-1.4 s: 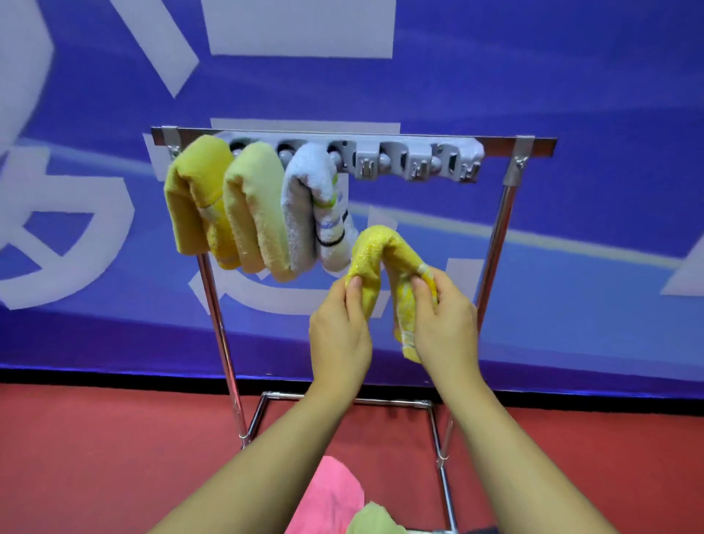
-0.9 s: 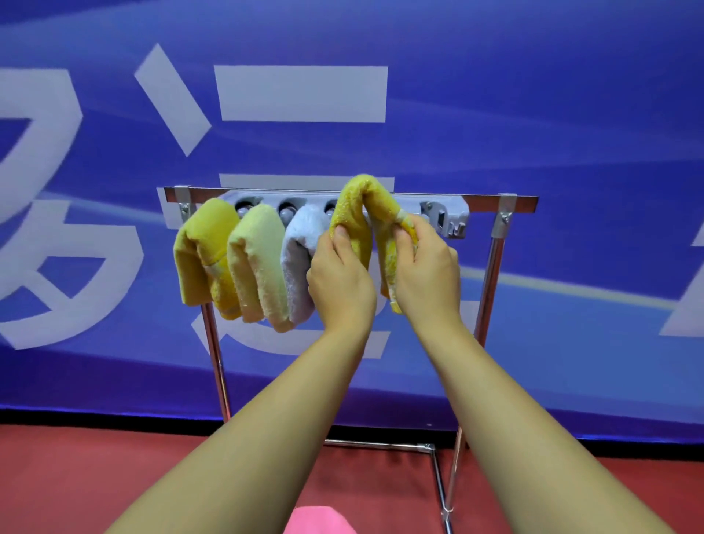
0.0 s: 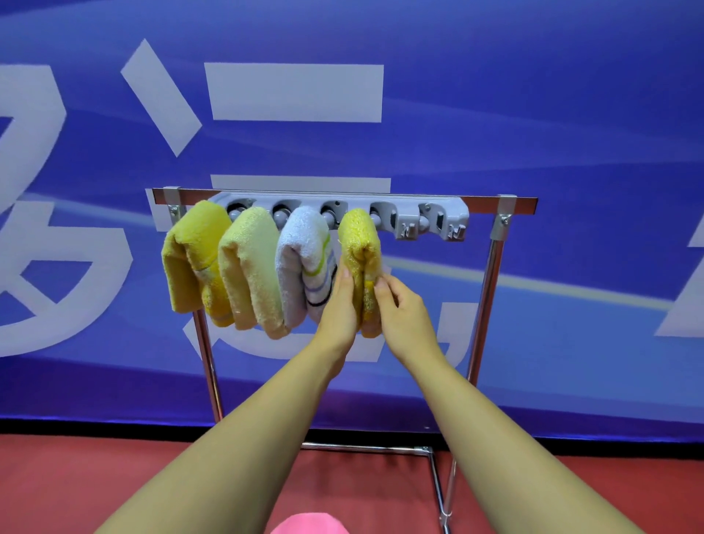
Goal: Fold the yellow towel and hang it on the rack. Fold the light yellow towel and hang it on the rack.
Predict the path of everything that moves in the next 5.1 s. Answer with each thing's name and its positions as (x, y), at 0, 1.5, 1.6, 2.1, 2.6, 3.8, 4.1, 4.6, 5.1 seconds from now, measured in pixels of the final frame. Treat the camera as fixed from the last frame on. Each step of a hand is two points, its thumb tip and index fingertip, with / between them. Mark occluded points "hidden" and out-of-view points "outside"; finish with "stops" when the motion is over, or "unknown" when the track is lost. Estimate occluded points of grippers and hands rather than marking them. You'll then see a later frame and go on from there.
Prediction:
light yellow towel: hidden outside outside outside (381, 533) (328, 454) (320, 461) (337, 469) (318, 454)
left hand: (348, 271)/(374, 283) outside outside (320, 519)/(317, 509) (355, 504)/(347, 469) (322, 404)/(335, 410) (297, 401)/(307, 413) (238, 411)/(235, 387) (226, 390)/(225, 369)
right hand: (380, 279)/(364, 281) outside outside outside (382, 459)/(375, 450) (342, 429)/(337, 451) (354, 398)/(355, 406) (411, 385)/(404, 372) (415, 368)/(408, 374)

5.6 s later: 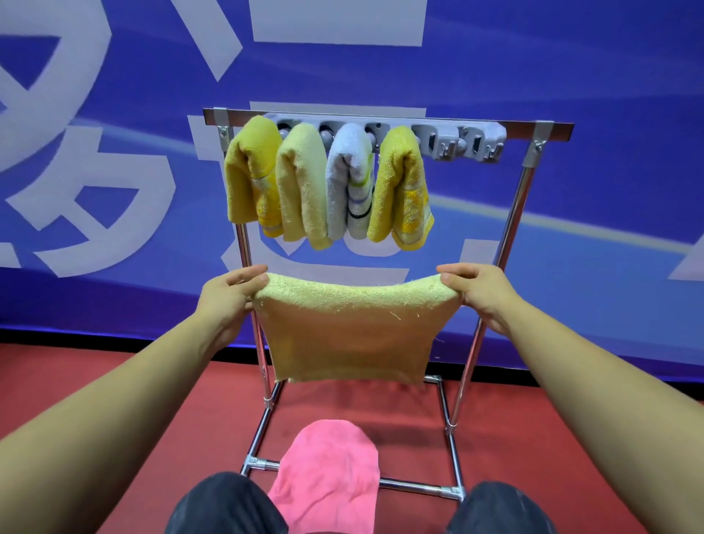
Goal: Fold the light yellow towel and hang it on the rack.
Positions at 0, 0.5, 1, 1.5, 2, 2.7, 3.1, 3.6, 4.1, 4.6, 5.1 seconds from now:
light yellow towel: (352, 327) (358, 314) (358, 340) (352, 319) (343, 326) (364, 377) (374, 393) (371, 388) (381, 351) (363, 366) (372, 367)
left hand: (267, 279)/(268, 270) (271, 275)/(270, 267) (274, 289)/(269, 286) (264, 266)/(258, 275) (254, 266)/(255, 275) (343, 310)/(348, 314) (358, 306)/(358, 311) (347, 289)/(373, 307) (337, 342)/(342, 323) (335, 345)/(329, 339) (339, 335)/(319, 338)
right hand: (440, 278)/(436, 272) (449, 282)/(447, 262) (452, 295)/(456, 284) (455, 279)/(455, 289) (459, 276)/(455, 283) (373, 307)/(371, 312) (363, 303)/(363, 309) (371, 303)/(374, 305) (388, 281)/(382, 288) (373, 279)/(366, 285) (414, 296)/(410, 300)

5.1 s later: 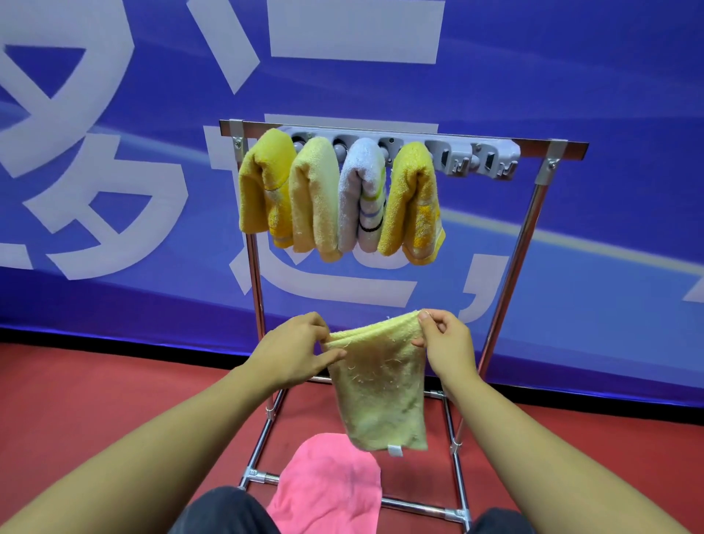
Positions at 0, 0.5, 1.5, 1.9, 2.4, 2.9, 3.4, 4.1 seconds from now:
light yellow towel: (380, 383) (382, 364) (391, 392) (369, 399) (377, 400) (362, 403) (376, 389) (375, 365)
left hand: (346, 349)/(326, 352) (357, 342)/(359, 336) (364, 349)/(365, 340) (368, 355)/(366, 349) (365, 356)/(362, 353) (337, 353)/(358, 356) (375, 330)/(360, 325) (386, 306)/(383, 298)
right hand: (424, 312)/(419, 315) (436, 304)/(430, 306) (402, 322)/(399, 326) (377, 336)/(374, 334) (369, 344)/(365, 344) (361, 356)/(368, 348) (397, 317)/(399, 317) (392, 287)/(389, 284)

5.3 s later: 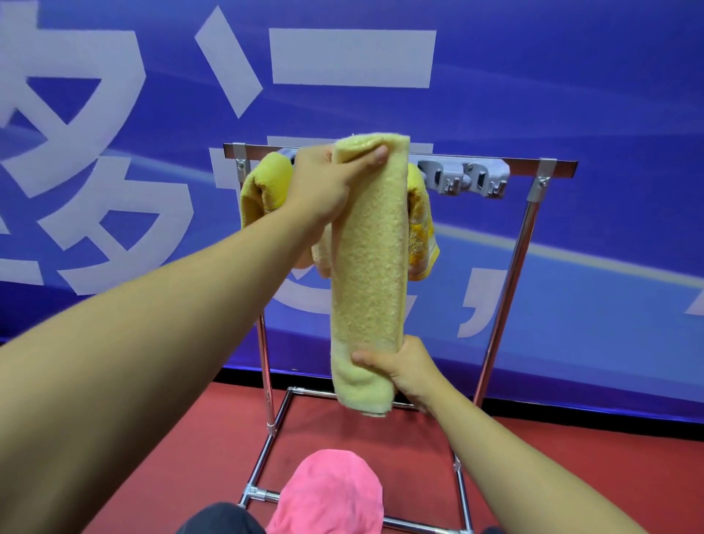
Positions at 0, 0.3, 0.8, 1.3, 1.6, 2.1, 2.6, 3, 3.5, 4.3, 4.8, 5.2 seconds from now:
light yellow towel: (368, 273) (369, 282) (357, 323) (377, 347) (379, 341) (380, 350) (362, 352) (369, 363) (392, 352) (371, 311) (429, 269) (486, 222)
left hand: (386, 150)/(376, 165) (389, 162)/(379, 175) (338, 211)/(332, 216) (338, 246)/(380, 273) (351, 261)/(397, 292) (393, 321)/(392, 317) (375, 326)/(374, 323) (387, 343)/(388, 330) (396, 379)/(401, 350) (376, 304)/(386, 290) (424, 239)/(426, 274) (476, 201)/(483, 238)
right hand: (353, 360)/(360, 348) (353, 350)/(358, 340) (353, 319)/(360, 278) (382, 269)/(366, 243) (387, 274)/(378, 250) (389, 277)/(380, 260) (376, 274)/(385, 273) (351, 290)/(369, 296) (380, 278)/(396, 293) (371, 287)/(362, 297) (449, 249)/(446, 273) (526, 211)/(507, 218)

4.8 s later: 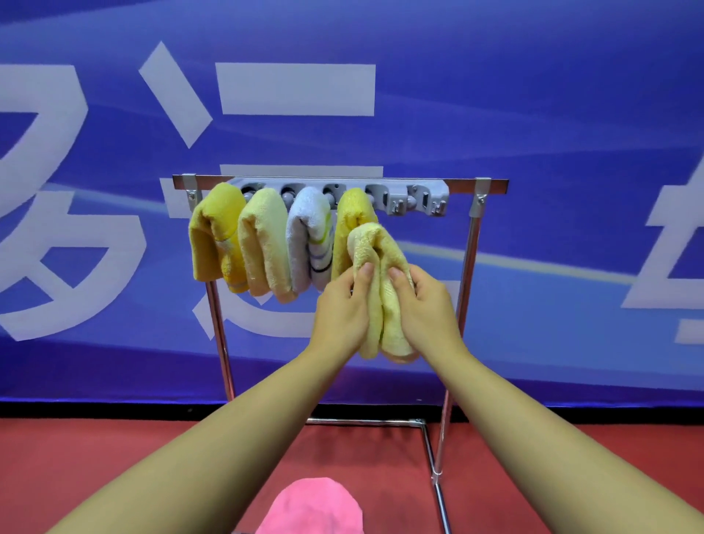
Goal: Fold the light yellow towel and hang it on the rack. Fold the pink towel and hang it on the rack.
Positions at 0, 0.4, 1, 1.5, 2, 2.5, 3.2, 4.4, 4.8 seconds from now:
light yellow towel: (380, 288) (431, 239) (421, 204) (403, 230) (400, 243) stops
pink towel: (312, 509) (312, 509) (312, 509) (312, 509) (312, 509) (312, 509) (312, 509) (304, 434) (240, 435)
left hand: (368, 261)/(374, 294) (413, 224)/(422, 257) (381, 194)/(395, 214) (385, 223)/(398, 233) (394, 260)/(412, 265) (345, 380)/(335, 359) (288, 496)/(278, 490) (298, 466)/(290, 488) (309, 362)/(328, 369)
right hand: (393, 269)/(391, 292) (458, 230)/(443, 237) (454, 201)/(438, 206) (432, 240)/(418, 237) (410, 268)/(403, 267) (364, 378)/(369, 353) (330, 518)/(331, 500) (340, 472)/(330, 449) (323, 394)/(312, 379)

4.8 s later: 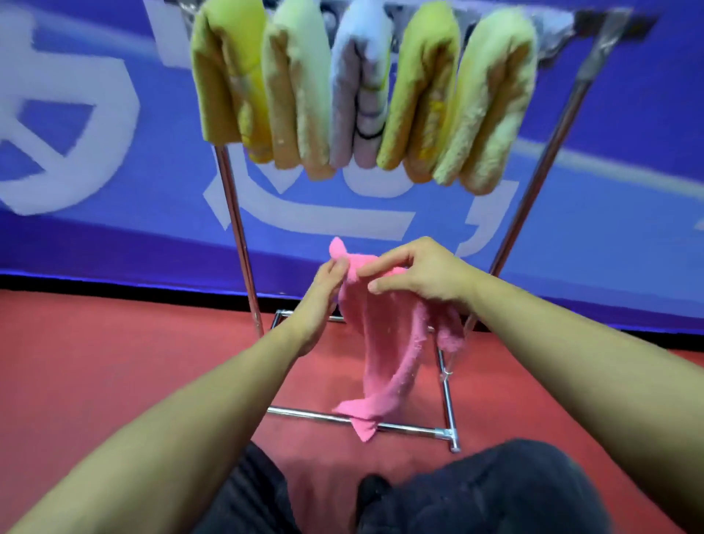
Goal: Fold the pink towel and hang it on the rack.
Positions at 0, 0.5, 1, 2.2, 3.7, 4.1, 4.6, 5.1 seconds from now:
pink towel: (387, 336) (560, 299) (551, 353) (442, 317) (443, 309) (425, 349) (374, 309) (372, 310)
left hand: (352, 254)/(368, 265) (472, 316)/(469, 300) (428, 250)/(421, 254) (315, 245)/(307, 226) (296, 266)/(292, 253) (295, 267)/(293, 271) (291, 288)/(292, 295) (297, 308)/(298, 301)
right hand: (371, 291)/(358, 273) (419, 60)/(406, 19) (442, 206)/(437, 246) (489, 230)/(481, 220) (507, 223)/(514, 203) (489, 273)/(491, 253) (459, 294)/(459, 298) (443, 315)/(441, 305)

